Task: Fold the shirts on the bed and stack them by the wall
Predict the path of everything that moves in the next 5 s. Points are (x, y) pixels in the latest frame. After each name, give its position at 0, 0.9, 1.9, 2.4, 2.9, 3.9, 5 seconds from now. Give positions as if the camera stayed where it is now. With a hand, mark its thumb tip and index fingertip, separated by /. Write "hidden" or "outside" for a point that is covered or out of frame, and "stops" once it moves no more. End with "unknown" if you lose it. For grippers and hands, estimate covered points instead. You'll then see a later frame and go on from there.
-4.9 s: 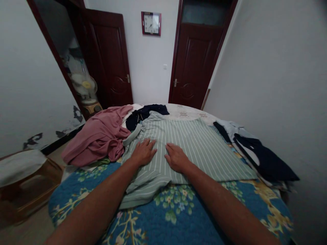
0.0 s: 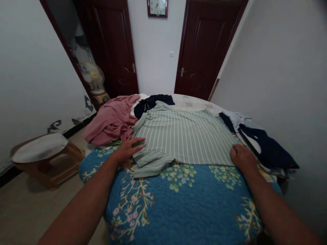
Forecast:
light green striped polo shirt: (181, 138) (181, 138) (183, 136) (180, 131) (179, 128) (186, 127) (195, 133)
left hand: (144, 146)/(146, 140) (146, 152)/(149, 157) (158, 138)/(158, 142) (164, 146)/(161, 146) (169, 151)/(169, 134) (165, 142)/(163, 141) (169, 148)/(165, 149)
right hand: (233, 149)/(232, 144) (165, 161)/(162, 160) (166, 158)/(167, 140) (177, 144)/(172, 141) (172, 143)/(169, 140) (241, 163)/(235, 159) (252, 165)/(248, 164)

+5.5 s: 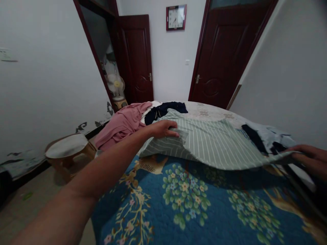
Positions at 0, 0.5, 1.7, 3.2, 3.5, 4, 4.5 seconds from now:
light green striped polo shirt: (207, 141) (199, 138) (195, 154) (197, 154) (199, 156) (198, 156) (190, 150)
left hand: (178, 136)/(174, 133) (164, 127)/(161, 123) (134, 155)/(135, 156) (156, 137)/(161, 133) (170, 151)/(172, 151) (167, 147)/(164, 138) (161, 136)/(163, 132)

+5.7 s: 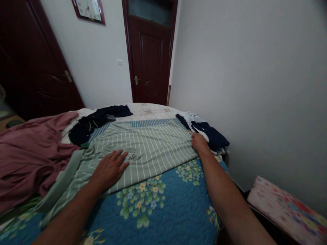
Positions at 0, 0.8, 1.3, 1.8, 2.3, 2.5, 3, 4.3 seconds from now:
light green striped polo shirt: (138, 151) (135, 153) (137, 152) (137, 152) (138, 152) (138, 153) (146, 154) (141, 153)
left hand: (127, 163)/(128, 153) (127, 162)/(127, 153) (126, 162)/(125, 153) (118, 159)/(118, 153) (119, 159)/(118, 151) (119, 159)/(118, 151) (107, 160)/(106, 153) (115, 159)/(107, 153)
right hand: (194, 139)/(192, 138) (204, 134)/(201, 131) (206, 151)/(204, 151) (212, 153)/(213, 154) (204, 145)/(202, 142) (194, 143)/(190, 138) (195, 142)/(197, 141) (129, 161)/(133, 149)

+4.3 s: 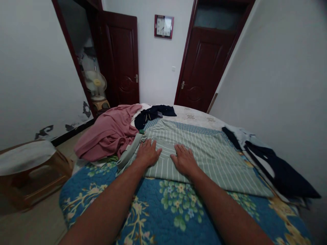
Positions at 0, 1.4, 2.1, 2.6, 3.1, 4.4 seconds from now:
light green striped polo shirt: (189, 155) (189, 155) (189, 155) (189, 155) (187, 150) (196, 160)
left hand: (160, 149)/(155, 141) (158, 149)/(154, 141) (154, 139)/(149, 138) (161, 124)/(158, 121) (165, 121)/(163, 117) (157, 151)/(160, 151)
right hand: (171, 155)/(174, 146) (214, 138)/(215, 136) (216, 138)/(218, 135) (216, 141)/(215, 133) (217, 140)/(216, 138) (237, 151)/(233, 148)

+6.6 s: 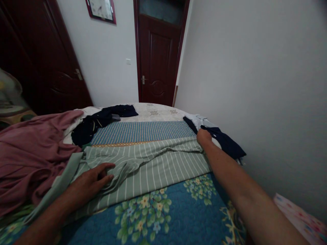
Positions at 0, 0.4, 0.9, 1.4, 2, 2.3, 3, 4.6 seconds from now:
light green striped polo shirt: (141, 167) (143, 168) (143, 166) (144, 167) (146, 169) (153, 169) (154, 167) (154, 167)
left hand: (114, 173)/(115, 167) (113, 172)/(115, 164) (125, 186)/(126, 175) (107, 182)/(111, 179) (100, 175)/(90, 183) (102, 180)/(103, 174) (100, 161)/(97, 151) (96, 163)/(96, 148)
right hand: (198, 135)/(200, 134) (197, 136)/(198, 137) (201, 135)/(200, 131) (204, 138)/(202, 138) (182, 146)/(180, 143) (135, 182)/(127, 169) (138, 187)/(130, 188) (133, 175)/(129, 168)

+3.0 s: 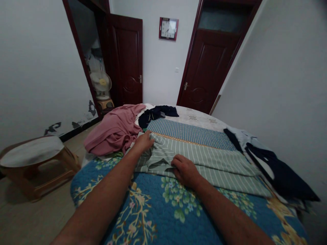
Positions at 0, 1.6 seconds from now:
right hand: (176, 169)/(171, 167) (175, 158)/(172, 153)

